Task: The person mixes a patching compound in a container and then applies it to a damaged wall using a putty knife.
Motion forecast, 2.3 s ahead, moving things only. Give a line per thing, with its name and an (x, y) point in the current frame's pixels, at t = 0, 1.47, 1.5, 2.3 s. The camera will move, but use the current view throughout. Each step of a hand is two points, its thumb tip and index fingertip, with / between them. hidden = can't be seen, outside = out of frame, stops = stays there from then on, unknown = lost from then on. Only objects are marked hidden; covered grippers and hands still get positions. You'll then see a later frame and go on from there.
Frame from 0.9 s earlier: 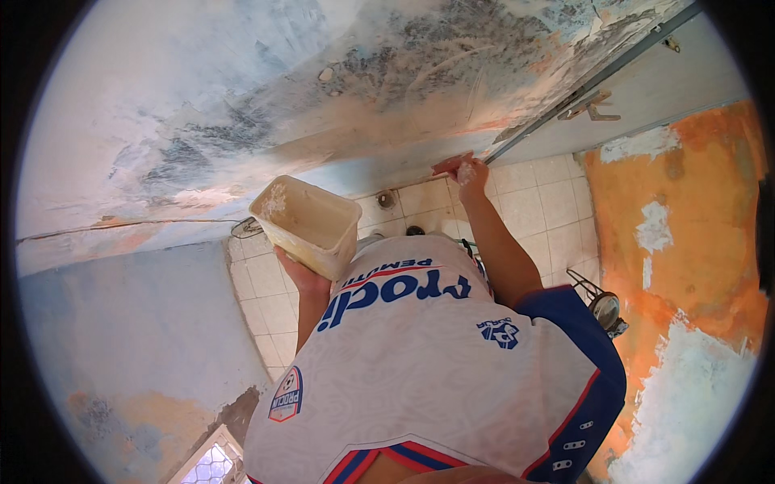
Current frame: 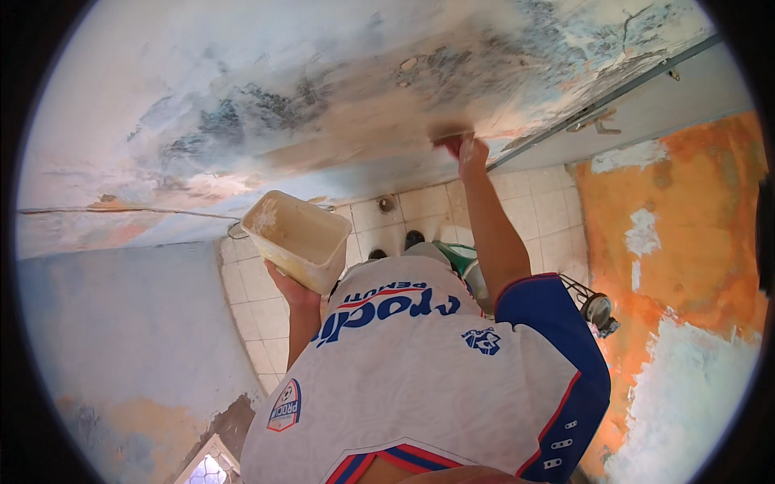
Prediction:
cream plastic container: (298, 240) (286, 256) (286, 256) (317, 237)
red putty knife: (451, 139) (451, 180) (453, 182) (502, 106)
right hand: (471, 126)/(464, 132) (463, 174)/(463, 174) (464, 177)/(464, 177) (520, 93)/(520, 101)

